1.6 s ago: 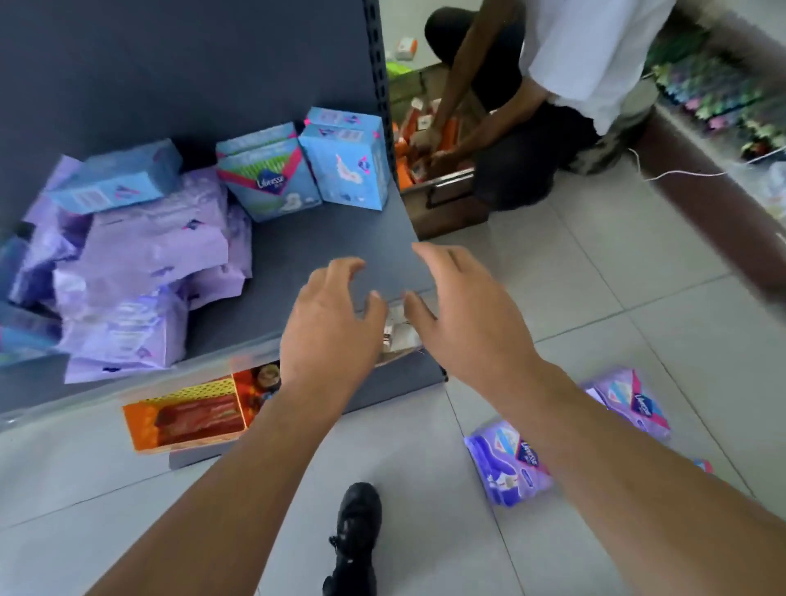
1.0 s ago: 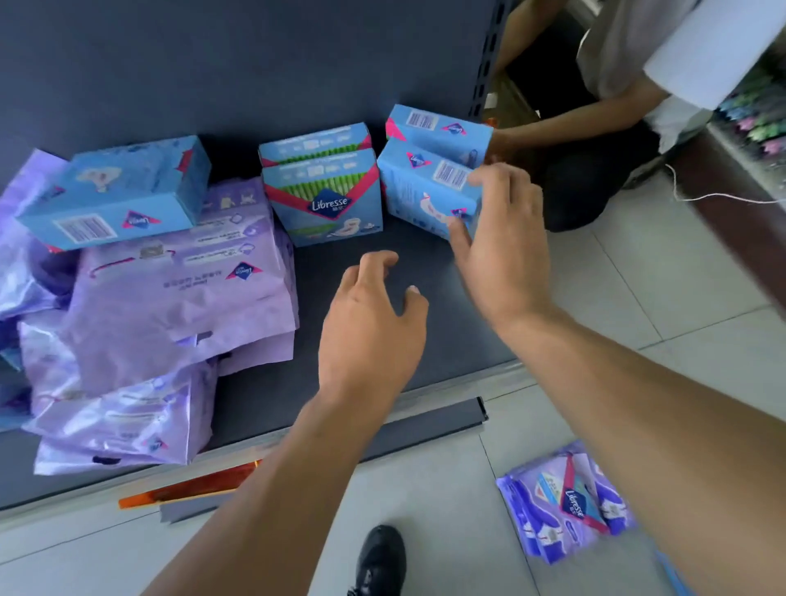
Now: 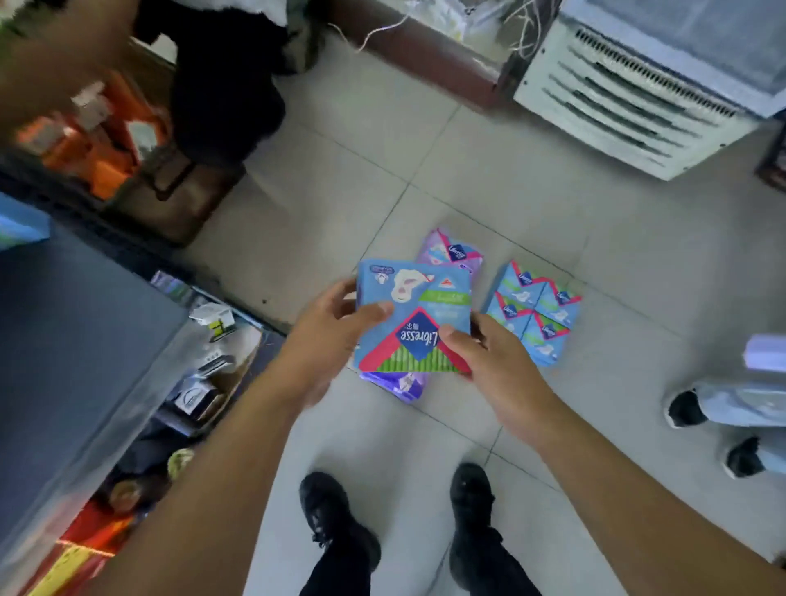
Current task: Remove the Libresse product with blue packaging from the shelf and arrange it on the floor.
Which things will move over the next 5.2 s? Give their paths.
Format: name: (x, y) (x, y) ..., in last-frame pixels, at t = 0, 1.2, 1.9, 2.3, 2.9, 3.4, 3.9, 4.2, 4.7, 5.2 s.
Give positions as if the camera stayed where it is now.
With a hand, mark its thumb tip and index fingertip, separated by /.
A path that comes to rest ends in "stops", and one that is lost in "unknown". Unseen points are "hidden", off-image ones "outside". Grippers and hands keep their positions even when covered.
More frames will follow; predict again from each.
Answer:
blue Libresse box: (414, 317) (490, 353) (483, 362) (480, 367) (480, 367) (480, 367) hidden hidden hidden hidden
blue Libresse box: (20, 224) (20, 224) (20, 224) (20, 224) outside outside (382, 354) (507, 377) (503, 357) (496, 351)
left hand: (390, 310)/(384, 285) (483, 359)/(469, 338) (336, 289)/(325, 265) outside outside outside (346, 380)/(331, 345) (469, 378)/(469, 353) (487, 356)/(483, 347) (488, 356)/(477, 339)
right hand: (440, 328)/(436, 320) (501, 368)/(504, 370) (363, 298)/(356, 270) (27, 454)/outside outside (20, 278)/(48, 254) (412, 372)/(427, 348) (530, 395)/(541, 380) (515, 371)/(518, 367) (506, 368)/(506, 361)

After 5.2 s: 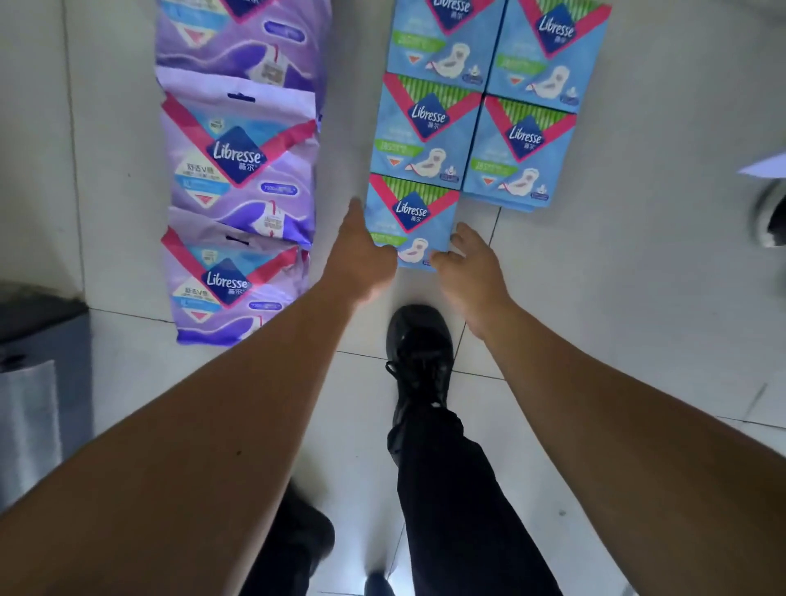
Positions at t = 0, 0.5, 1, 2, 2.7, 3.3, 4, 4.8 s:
blue Libresse box: hidden hidden hidden hidden hidden hidden (543, 474) (484, 240)
left hand: (389, 243)/(365, 206) outside unknown
right hand: (433, 254)/(436, 233) (148, 345)/(160, 239) unknown

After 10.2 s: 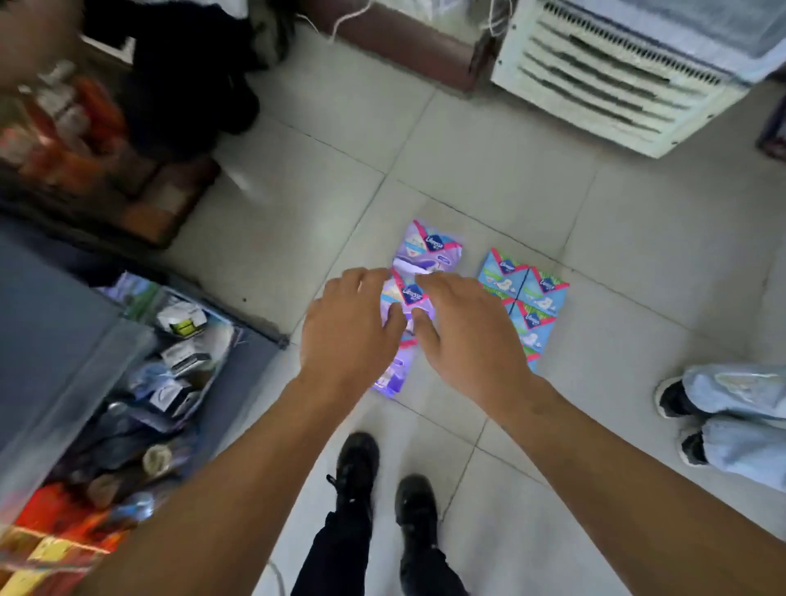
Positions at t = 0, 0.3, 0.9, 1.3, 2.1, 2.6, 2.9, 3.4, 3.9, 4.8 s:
blue Libresse box: hidden outside outside outside (18, 397) (415, 385) (453, 402) (452, 380) stops
left hand: (395, 303)/(384, 273) (96, 354)/(70, 303) outside outside outside (391, 382)/(377, 358) (433, 400)/(433, 386) (439, 386)/(434, 375) (436, 378)/(430, 362) outside
right hand: (417, 310)/(419, 289) (175, 347)/(172, 296) outside outside outside/(12, 279) (440, 410)/(444, 393) (471, 416)/(470, 407) (461, 396)/(459, 391) (465, 387)/(469, 380) (41, 419)/(41, 364)

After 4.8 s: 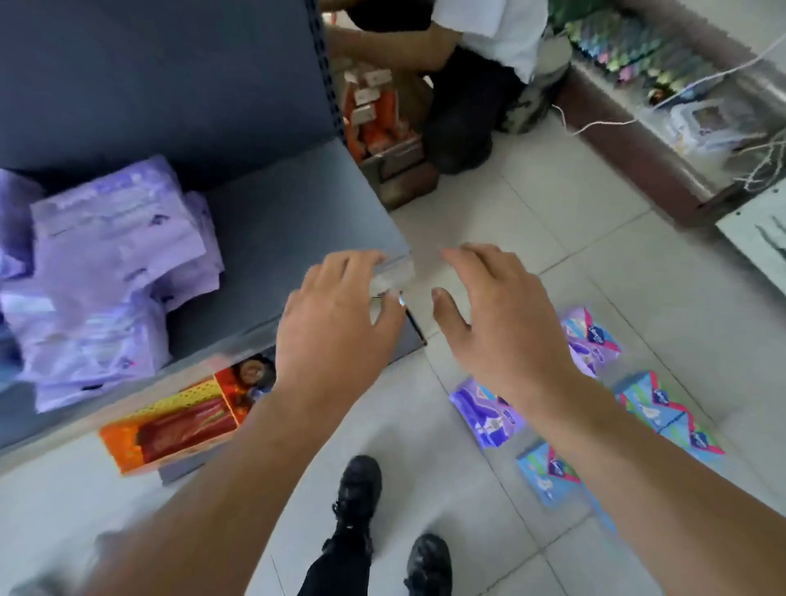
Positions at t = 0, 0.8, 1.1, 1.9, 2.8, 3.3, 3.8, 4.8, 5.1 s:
blue Libresse box: outside outside outside (201, 373) (592, 506) (575, 499) (555, 470) stops
left hand: (392, 288)/(384, 251) outside outside (135, 392)/(128, 341) (577, 491)/(575, 462) (562, 468)/(560, 451) (537, 465)/(538, 452) (612, 286)/(608, 249) (428, 218)/(401, 165)
right hand: (440, 292)/(446, 259) outside outside (222, 384)/(251, 342) (617, 533)/(630, 527) (591, 518)/(601, 520) (562, 486)/(568, 489) (637, 300)/(627, 278) (479, 245)/(479, 199)

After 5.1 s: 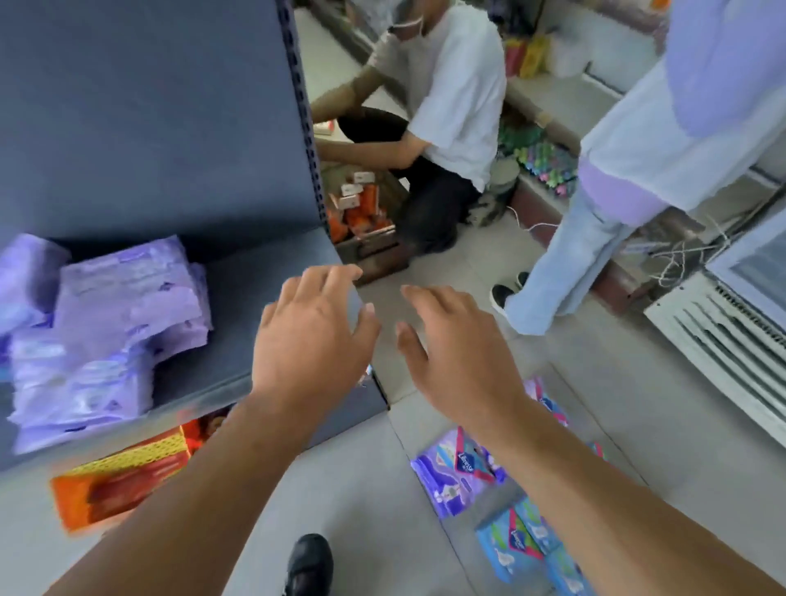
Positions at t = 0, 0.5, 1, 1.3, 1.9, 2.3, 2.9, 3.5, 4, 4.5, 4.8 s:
blue Libresse box: outside outside outside outside outside (331, 493) outside outside (535, 593) (555, 588) hidden
left hand: (367, 302)/(353, 266) outside outside outside outside (308, 486)/(327, 429) outside/(526, 566) (516, 550)/(516, 540) (499, 531)/(491, 521) (511, 523)/(503, 506) (538, 502)/(538, 486)
right hand: (400, 321)/(405, 290) (49, 417)/(50, 375) outside outside (11, 480)/outside (357, 468)/(371, 432) outside outside outside outside (570, 544)/(571, 531)

